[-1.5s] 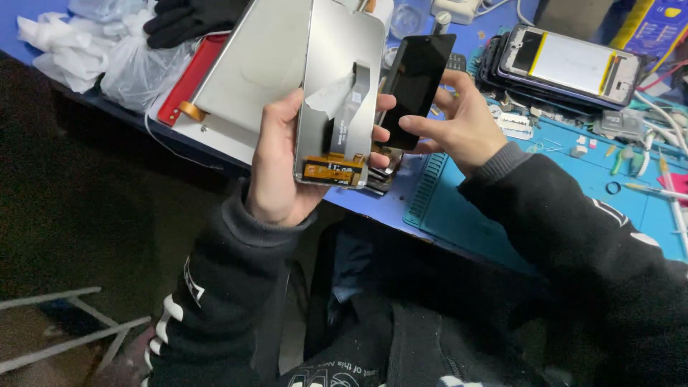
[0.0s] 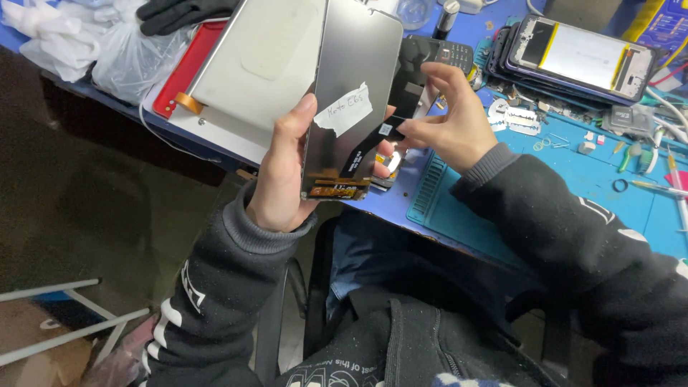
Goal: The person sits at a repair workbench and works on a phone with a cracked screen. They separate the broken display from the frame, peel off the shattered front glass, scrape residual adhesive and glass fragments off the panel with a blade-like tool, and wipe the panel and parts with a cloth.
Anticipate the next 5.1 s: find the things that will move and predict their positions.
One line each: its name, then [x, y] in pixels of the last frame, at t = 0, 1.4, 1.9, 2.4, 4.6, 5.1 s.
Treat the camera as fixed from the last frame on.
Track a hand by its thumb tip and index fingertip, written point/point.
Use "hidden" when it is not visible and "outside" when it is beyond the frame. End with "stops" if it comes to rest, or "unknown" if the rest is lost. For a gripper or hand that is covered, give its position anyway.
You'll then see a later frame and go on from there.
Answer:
cracked phone display panel: [350, 102] [578, 252] [569, 268] [573, 255] [533, 180] [535, 178]
black spare phone screen: [410, 86] [420, 111] stops
left hand: [303, 97]/[381, 105] [573, 226]/[594, 238] [571, 220]/[569, 227] [562, 221]/[553, 223] [484, 160]/[566, 204] [499, 157]/[559, 199]
right hand: [407, 127]/[425, 65] [588, 247]/[583, 227] [592, 245]/[581, 227] [576, 252]/[576, 230] unknown

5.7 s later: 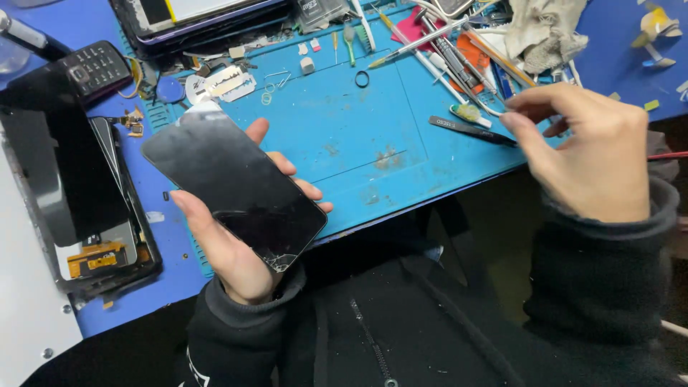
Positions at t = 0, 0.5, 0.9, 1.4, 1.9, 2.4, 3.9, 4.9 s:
cracked phone display panel: [234, 185] [255, 194] [230, 191] [197, 182] [216, 165] [212, 165] [226, 162] [246, 159]
metal spatula pry tool: hidden hidden hidden [405, 129] [397, 141] [394, 140] [395, 143] [382, 150]
left hand: [169, 196]/[257, 124] [180, 188]/[266, 127] [152, 192]/[248, 120] [138, 189]/[190, 114] [187, 155]/[209, 112] [201, 153]/[257, 150] [226, 152]/[234, 106] [196, 145]/[271, 110]
right hand: [514, 108]/[521, 94] [499, 100]/[508, 95] unknown

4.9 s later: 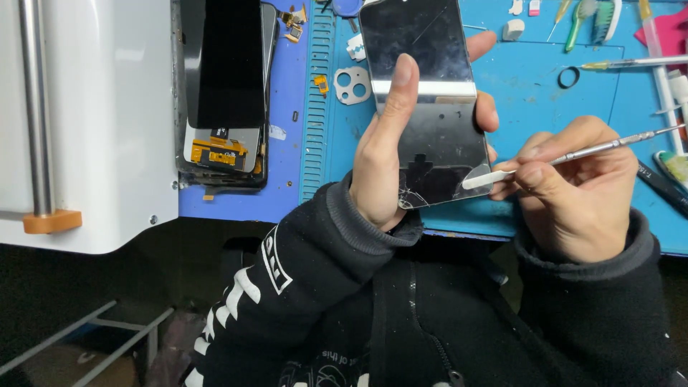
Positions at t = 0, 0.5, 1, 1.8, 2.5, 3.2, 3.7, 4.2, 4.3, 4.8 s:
cracked phone display panel: [426, 99] [443, 108] [427, 98] [435, 131] [413, 119] [418, 132] [433, 140] [447, 155] stops
metal spatula pry tool: [578, 154] [575, 155] [594, 140] [617, 168] [596, 161] [596, 152] [591, 155] [589, 148] [584, 144] [576, 140]
left hand: [395, 61]/[478, 48] [428, 75]/[495, 72] [469, 110]/[482, 71] [477, 131]/[466, 92] [381, 77]/[466, 104] [315, 74]/[459, 77] [351, 67]/[493, 112] [408, 78]/[521, 139] [406, 84]/[526, 144] [364, 76]/[522, 131]
right hand: [528, 166]/[540, 168] [517, 182]/[527, 182] [538, 153]/[548, 162] [566, 146]/[598, 160] [557, 150]/[565, 144] [564, 145]/[578, 151] [568, 150]/[576, 154] [553, 155]/[561, 162] [548, 154]/[555, 158] [545, 148]/[550, 149]

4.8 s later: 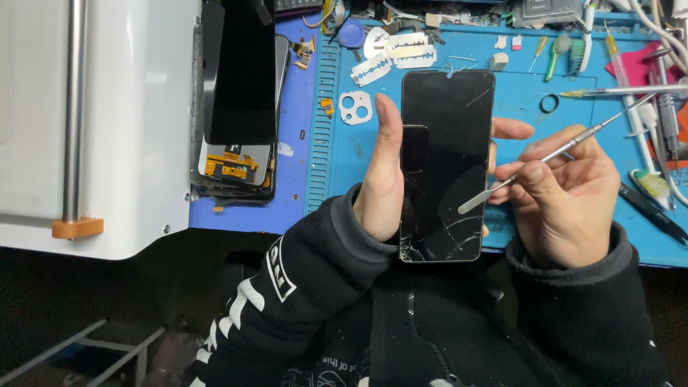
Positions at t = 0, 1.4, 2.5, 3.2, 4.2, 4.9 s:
cracked phone display panel: [445, 166] [413, 127] [381, 115] [393, 118] [372, 121] [348, 123]
metal spatula pry tool: [559, 152] [550, 166] [534, 187] [532, 189] [515, 191] [526, 189]
left hand: [364, 92]/[509, 143] [340, 96]/[453, 111] [305, 103]/[412, 91] [347, 95]/[418, 59] [343, 98]/[385, 57] [338, 101]/[348, 55]
right hand: [532, 159]/[536, 160] [537, 156]/[544, 169] [512, 185]/[527, 187] [502, 186]/[519, 192] [493, 192]/[506, 194] [504, 187]/[514, 190]

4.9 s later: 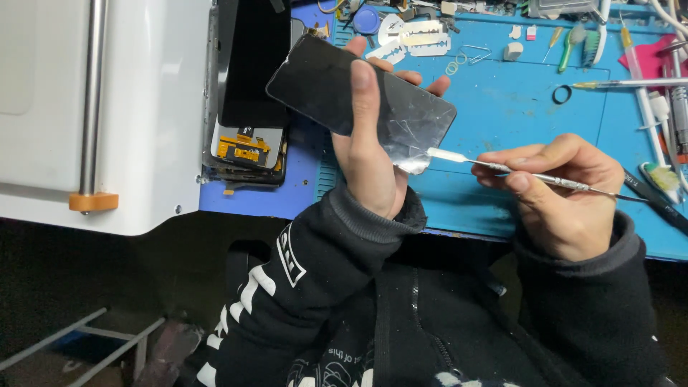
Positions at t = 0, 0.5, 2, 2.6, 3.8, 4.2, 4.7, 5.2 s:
cracked phone display panel: [362, 103] [388, 106] [406, 112] [389, 111] [375, 111] [375, 113] [406, 111] [404, 117]
metal spatula pry tool: [535, 176] [528, 183] [551, 172] [524, 200] [568, 182] [566, 179] [552, 186] [530, 206]
left hand: [355, 77]/[364, 38] [400, 85]/[402, 51] [446, 93]/[419, 90] [452, 97]/[397, 77] [428, 99]/[375, 75] [438, 104]/[377, 78] [438, 99]/[413, 82] [459, 127]/[413, 88]
right hand: [513, 174]/[523, 178] [504, 180]/[518, 184] [520, 169]/[534, 171] [501, 191]/[507, 189] [535, 162]/[555, 163] [532, 160]/[553, 162] [523, 169]/[540, 165] [501, 187]/[516, 174]

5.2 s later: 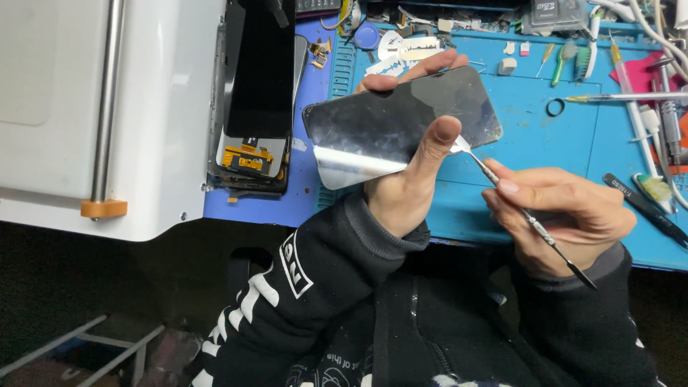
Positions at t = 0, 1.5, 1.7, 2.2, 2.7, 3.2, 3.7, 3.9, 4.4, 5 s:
cracked phone display panel: [401, 126] [387, 123] [392, 125] [406, 128] [386, 127] [408, 136] [407, 135] [412, 138] [426, 145] [422, 141]
metal spatula pry tool: [523, 212] [506, 208] [509, 208] [520, 207] [537, 191] [520, 203] [530, 181] [532, 180] [543, 179] [549, 174]
left hand: [454, 136]/[409, 99] [375, 116]/[381, 93] [356, 113]/[386, 102] [379, 108]/[412, 104] [324, 103]/[399, 104] [325, 97]/[426, 101] [312, 99]/[442, 89] [321, 95]/[452, 102] [340, 92]/[465, 125] [328, 104]/[453, 122]
right hand: [496, 194]/[510, 181] [481, 204]/[494, 197] [484, 204]/[495, 197] [480, 199]/[507, 195] [496, 180]/[518, 187] [487, 194]/[502, 197] [526, 175]/[548, 189] [524, 174]/[550, 184] [546, 174]/[562, 178] [563, 176]/[574, 178]

